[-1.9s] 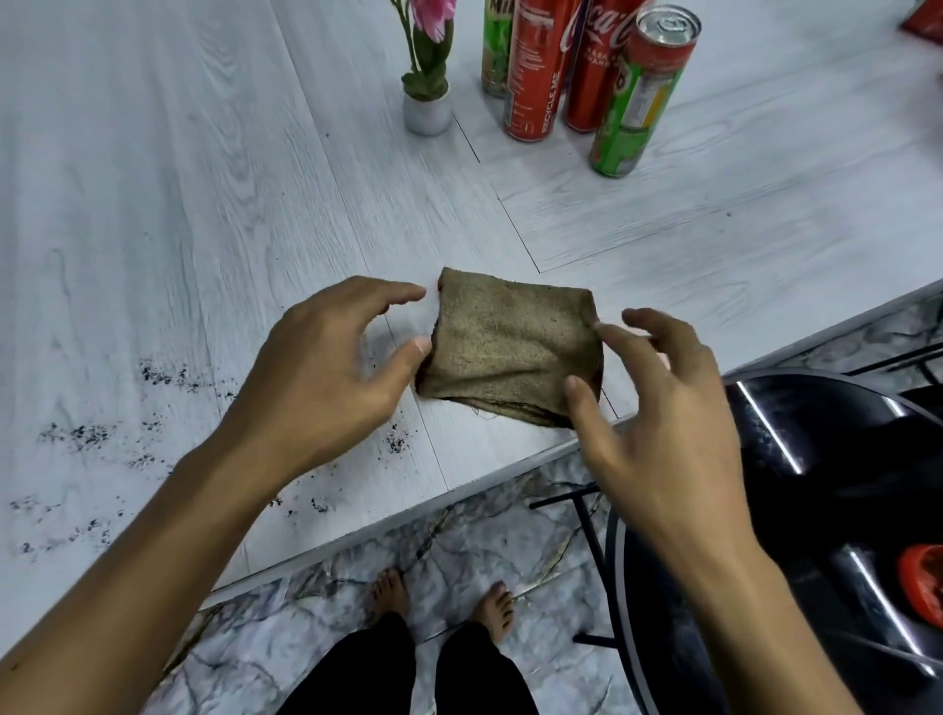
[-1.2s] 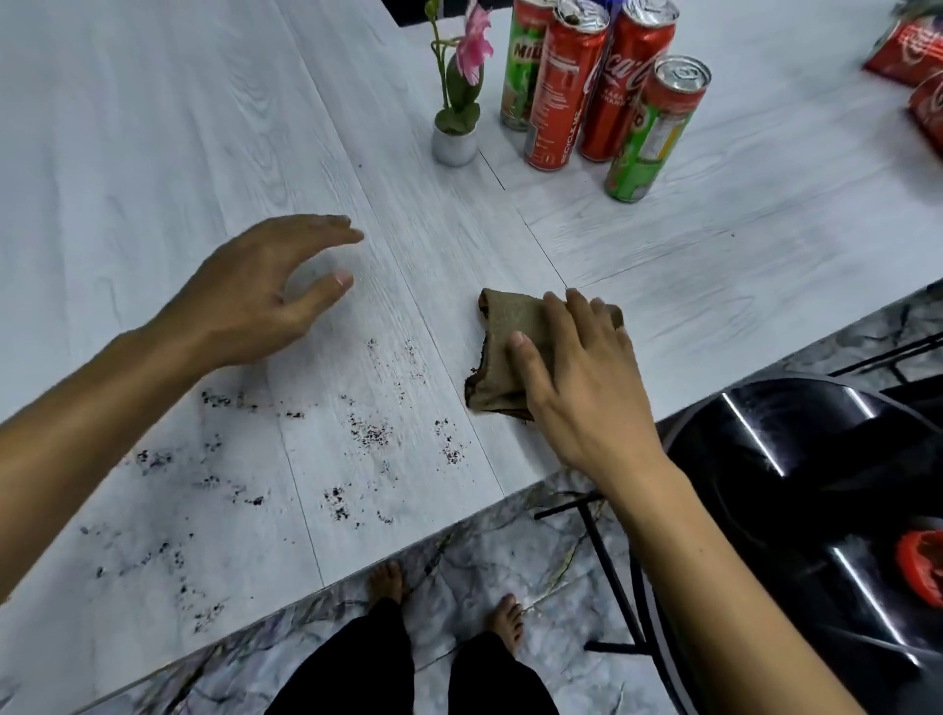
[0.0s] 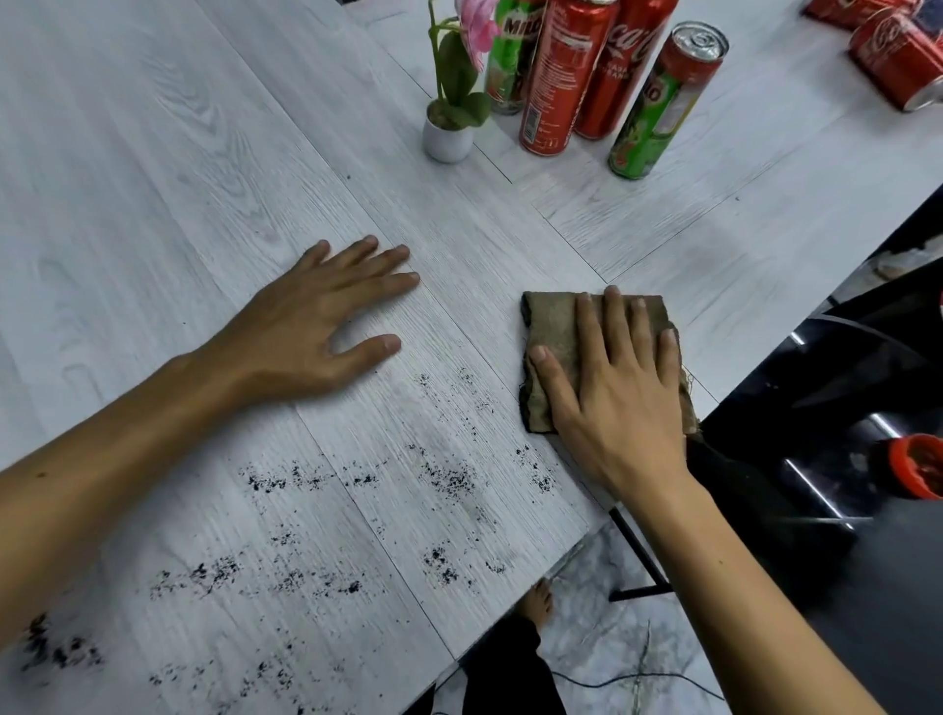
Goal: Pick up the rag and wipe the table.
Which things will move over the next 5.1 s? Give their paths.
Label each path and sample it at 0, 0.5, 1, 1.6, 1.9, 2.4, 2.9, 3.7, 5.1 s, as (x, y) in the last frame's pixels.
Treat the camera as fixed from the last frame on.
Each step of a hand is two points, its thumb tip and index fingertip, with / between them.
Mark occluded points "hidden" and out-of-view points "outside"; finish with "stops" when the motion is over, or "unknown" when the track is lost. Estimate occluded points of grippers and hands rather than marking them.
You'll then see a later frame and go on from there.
olive-brown folded rag: (601, 363) (589, 357) (525, 335) (446, 393) (449, 459) (566, 471) (500, 386) (373, 520) (384, 469)
left hand: (397, 339)/(416, 269) (395, 338)/(416, 267) (383, 329)/(410, 262) (348, 324)/(379, 266) (339, 335)/(371, 274) (335, 340)/(365, 277) (307, 343)/(336, 278) (259, 361)/(294, 299) (202, 406)/(237, 343)
right hand: (544, 346)/(591, 290) (527, 338)/(581, 283) (452, 315)/(507, 260) (363, 392)/(401, 321) (364, 475)/(403, 387) (501, 444)/(560, 376) (427, 353)/(484, 294) (274, 523)/(320, 428) (283, 454)/(349, 373)

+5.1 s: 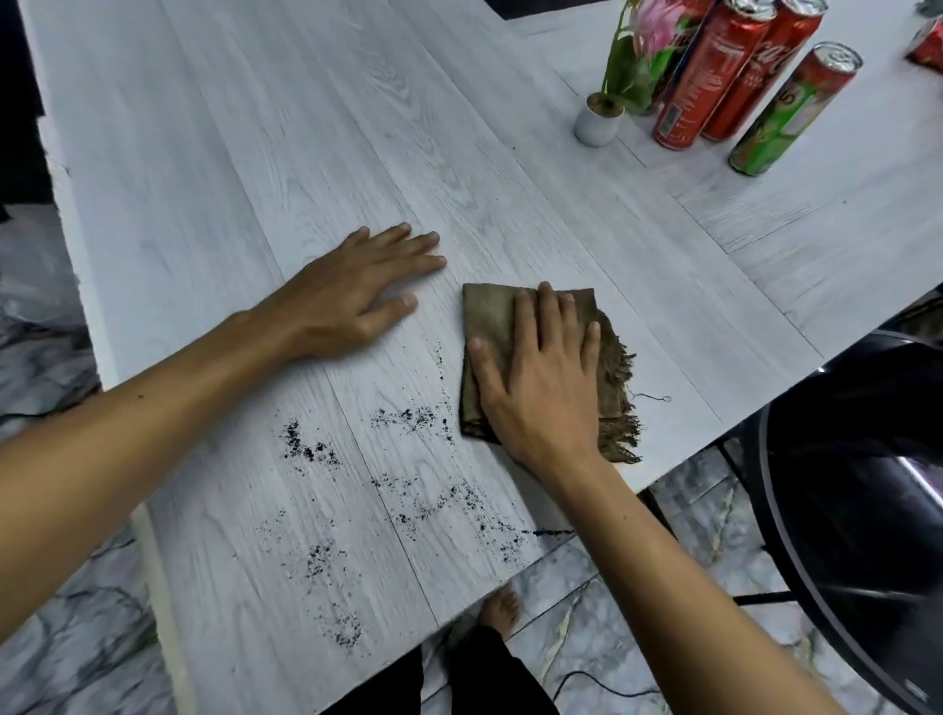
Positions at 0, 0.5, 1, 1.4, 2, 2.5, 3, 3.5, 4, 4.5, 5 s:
olive-brown folded rag: (542, 369) (444, 413) (487, 527) (572, 459) (431, 422) (372, 425) (325, 498) (361, 580) (476, 510) (397, 475) (303, 556)
left hand: (413, 296)/(441, 253) (382, 292)/(417, 255) (376, 308)/(411, 268) (366, 312)/(401, 270) (319, 313)/(352, 271) (299, 320)/(333, 279) (298, 344)/(328, 297) (285, 377)/(313, 323) (281, 384)/(308, 330) stops
right hand: (481, 334)/(527, 285) (369, 399)/(409, 335) (429, 516)/(466, 442) (516, 425)/(574, 374) (357, 389)/(409, 332) (292, 416)/(333, 349) (236, 514)/(255, 428) (295, 619)/(294, 526) (413, 497)/(447, 419) (300, 492)/(346, 395) (211, 581)/(230, 483)

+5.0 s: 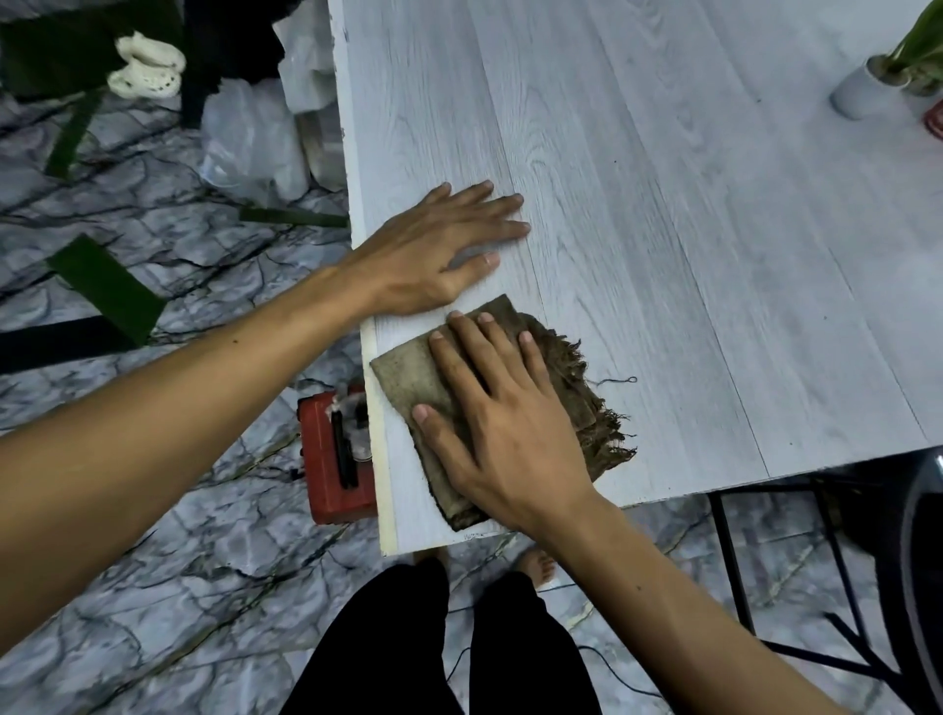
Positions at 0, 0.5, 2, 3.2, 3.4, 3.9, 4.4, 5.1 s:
olive-brown folded rag: (494, 411) (533, 487) (541, 431) (611, 454) (612, 439) (629, 371) (757, 391) (692, 409)
left hand: (497, 258)/(525, 225) (497, 260)/(527, 222) (502, 273)/(534, 230) (526, 272)/(547, 212) (529, 270)/(552, 210) (527, 267)/(550, 206) (567, 296)/(594, 232) (579, 288)/(607, 234)
right hand: (425, 401)/(445, 332) (499, 521)/(476, 458) (462, 410)/(489, 347) (558, 447)/(565, 376) (560, 430)/(558, 359) (581, 353)/(574, 288) (702, 369)/(714, 297) (631, 400)/(647, 325)

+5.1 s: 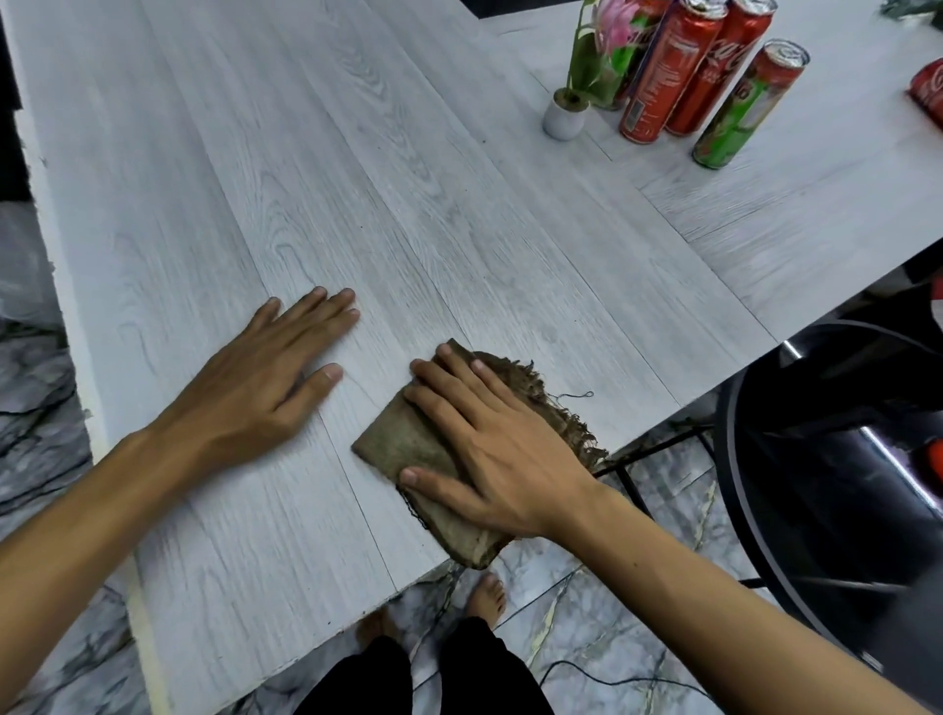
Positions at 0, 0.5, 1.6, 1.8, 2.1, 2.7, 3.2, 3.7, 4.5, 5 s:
olive-brown folded rag: (471, 450) (484, 383) (552, 415) (544, 406) (556, 357) (666, 334) (675, 345) (683, 347) (681, 362) (696, 366)
left hand: (335, 367)/(354, 304) (341, 366)/(357, 303) (428, 350)/(447, 291) (433, 344)/(452, 287) (448, 321)/(462, 267) (511, 312)/(516, 263) (539, 315)/(537, 275) (647, 342)/(636, 307) (661, 384)/(634, 340) (673, 384)/(662, 354)
right hand: (406, 464)/(416, 380) (427, 398)/(425, 313) (493, 436)/(499, 352) (488, 425)/(489, 338) (503, 362)/(505, 294) (619, 321)/(638, 272) (685, 305)/(697, 275) (710, 341)/(712, 288) (713, 363)/(700, 319) (719, 369)/(710, 338)

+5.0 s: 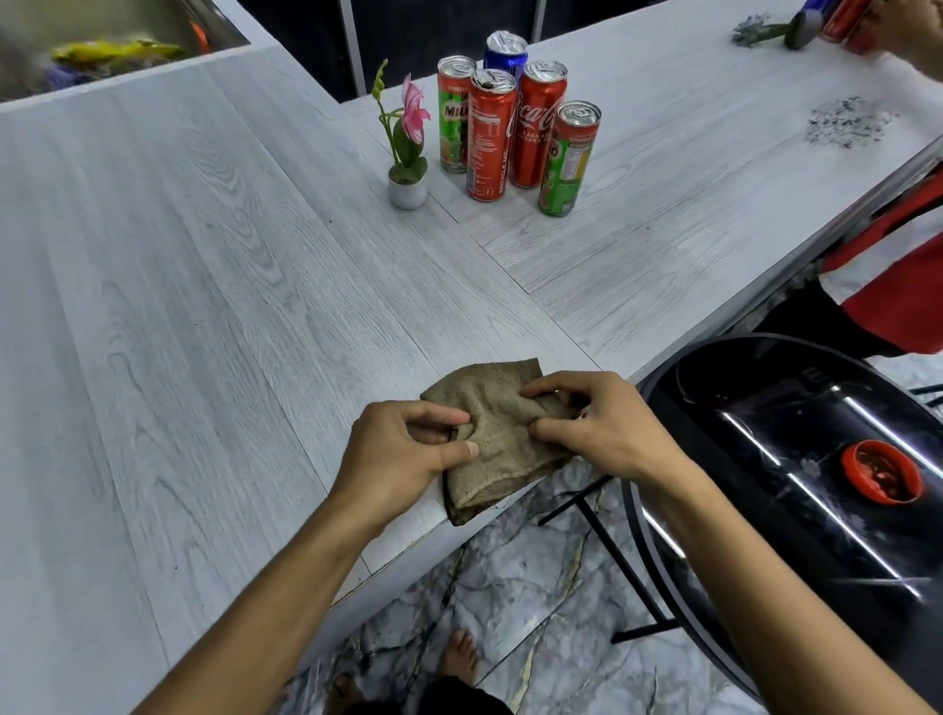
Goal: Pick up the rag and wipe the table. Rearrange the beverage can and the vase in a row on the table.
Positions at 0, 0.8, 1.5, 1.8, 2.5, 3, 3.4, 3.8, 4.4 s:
olive-brown folded rag: (498, 431) (567, 470) (666, 556) (764, 587) (830, 584) (776, 582) stops
left hand: (480, 450)/(469, 421) (522, 469)/(514, 445) (619, 523)/(620, 502) (714, 550)/(716, 521) (784, 551)/(786, 528) (746, 559)/(757, 538) (774, 558)/(775, 534) (797, 568)/(801, 520) (769, 470)/(758, 414)
right hand: (534, 427)/(522, 396) (619, 470)/(603, 445) (710, 574)/(715, 541) (811, 621)/(834, 590) (871, 611)/(888, 585) (805, 614)/(821, 584) (822, 611)/(838, 592) (840, 588)/(848, 552) (789, 480)/(788, 432)

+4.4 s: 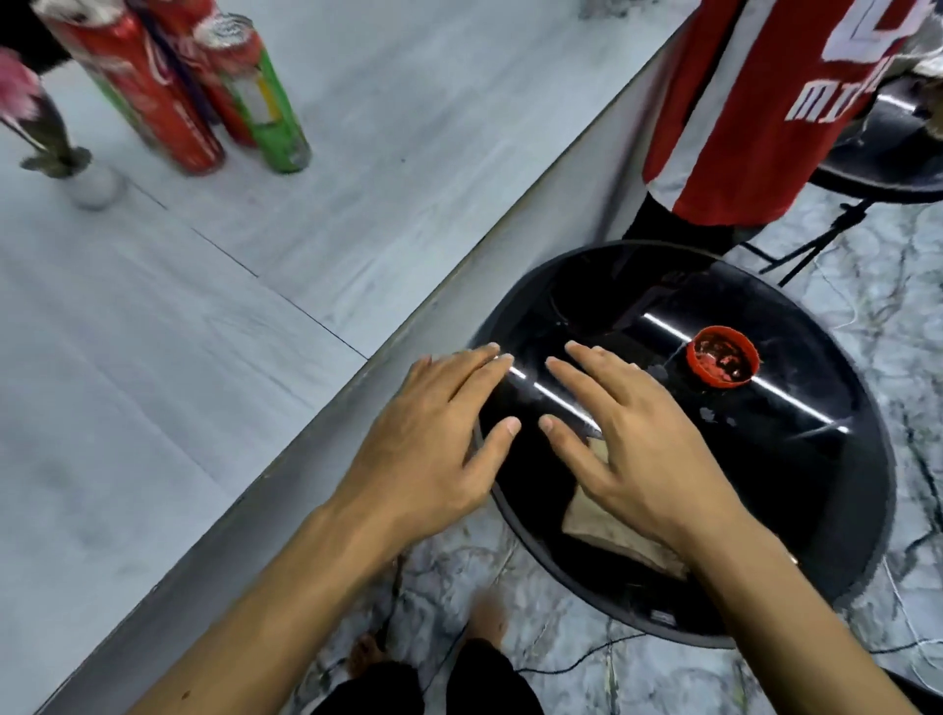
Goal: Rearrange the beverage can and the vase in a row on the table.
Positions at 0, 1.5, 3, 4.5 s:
green and red Milo can: (256, 94) (256, 94) (208, 125) outside
left hand: (514, 417)/(507, 353) (186, 260)/(155, 205) (152, 261)/(118, 209) outside
right hand: (548, 418)/(555, 361) (238, 138)/(292, 78) (188, 166)/(194, 101) outside

